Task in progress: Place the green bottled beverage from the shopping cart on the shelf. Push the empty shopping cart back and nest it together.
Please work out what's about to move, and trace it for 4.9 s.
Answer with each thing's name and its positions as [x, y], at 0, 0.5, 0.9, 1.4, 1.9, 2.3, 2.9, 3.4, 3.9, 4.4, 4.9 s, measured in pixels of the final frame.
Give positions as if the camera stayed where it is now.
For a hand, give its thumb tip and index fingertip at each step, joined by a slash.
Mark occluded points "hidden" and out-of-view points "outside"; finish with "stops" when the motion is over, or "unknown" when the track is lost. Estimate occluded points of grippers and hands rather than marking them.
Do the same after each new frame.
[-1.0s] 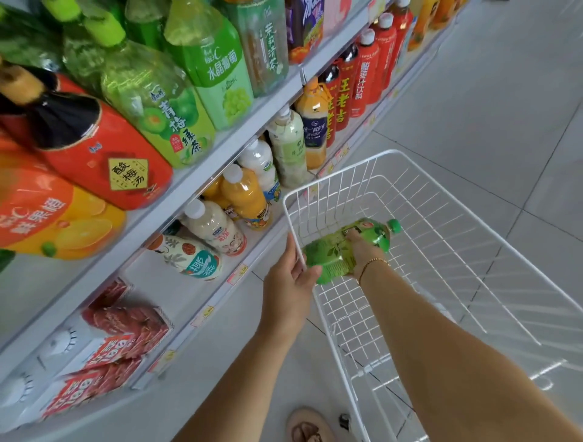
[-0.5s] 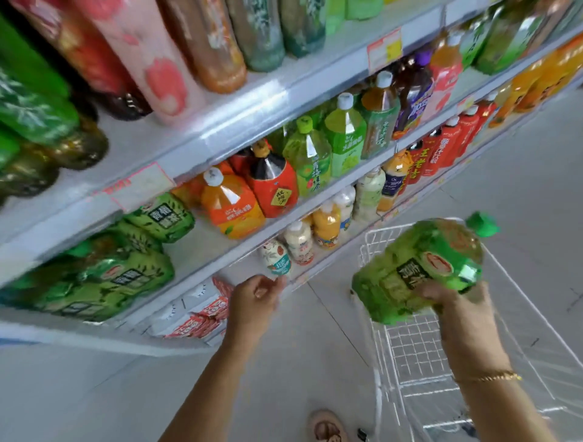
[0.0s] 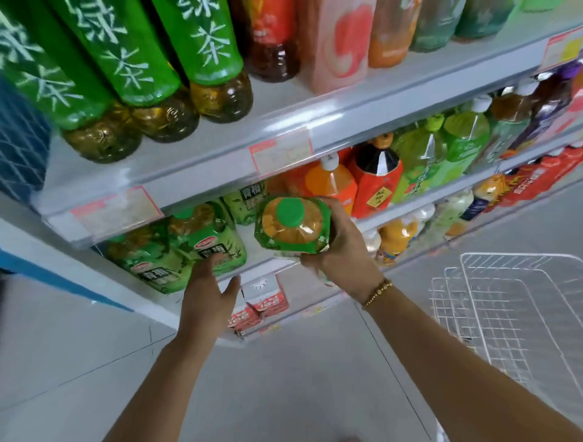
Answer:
green plum tea bottle: [293, 228] [262, 216] [265, 217] [266, 212] [266, 207] [269, 206] [268, 212] [264, 222] stops
white wire shopping cart with red handle: [519, 328] [519, 328] [519, 328] [519, 328] [519, 328] [519, 328] [519, 328] [519, 328] [530, 368] [491, 355] outside
left hand: [236, 276]/[222, 252] [221, 288]/[207, 269] [201, 268]/[185, 268] [215, 278]/[155, 265] [228, 250]/[176, 254] [202, 245]/[195, 246] [210, 254]/[199, 252] [233, 313]/[239, 369] outside outside outside
right hand: [298, 262]/[305, 208] [270, 235]/[257, 196] [268, 239]/[264, 194] [227, 260]/[282, 219] [229, 253]/[283, 215] [244, 241]/[280, 213] [243, 247]/[276, 219] [310, 282]/[332, 311] outside outside outside

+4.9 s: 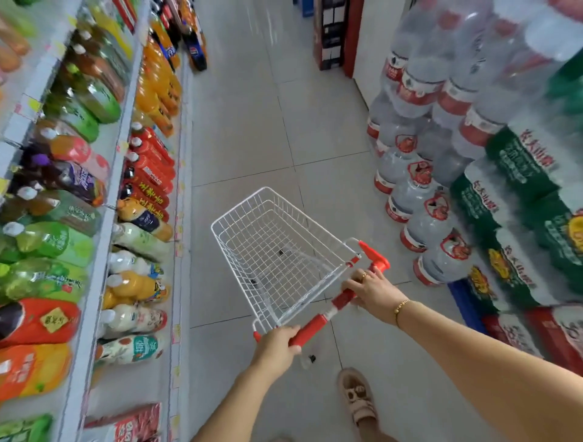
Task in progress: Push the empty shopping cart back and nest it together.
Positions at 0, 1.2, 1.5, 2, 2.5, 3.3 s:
white wire shopping cart with red handle: [284, 260] outside outside outside outside outside
left hand: [298, 346]/[304, 323] outside outside outside outside outside
right hand: [349, 298]/[342, 287] outside outside outside outside outside

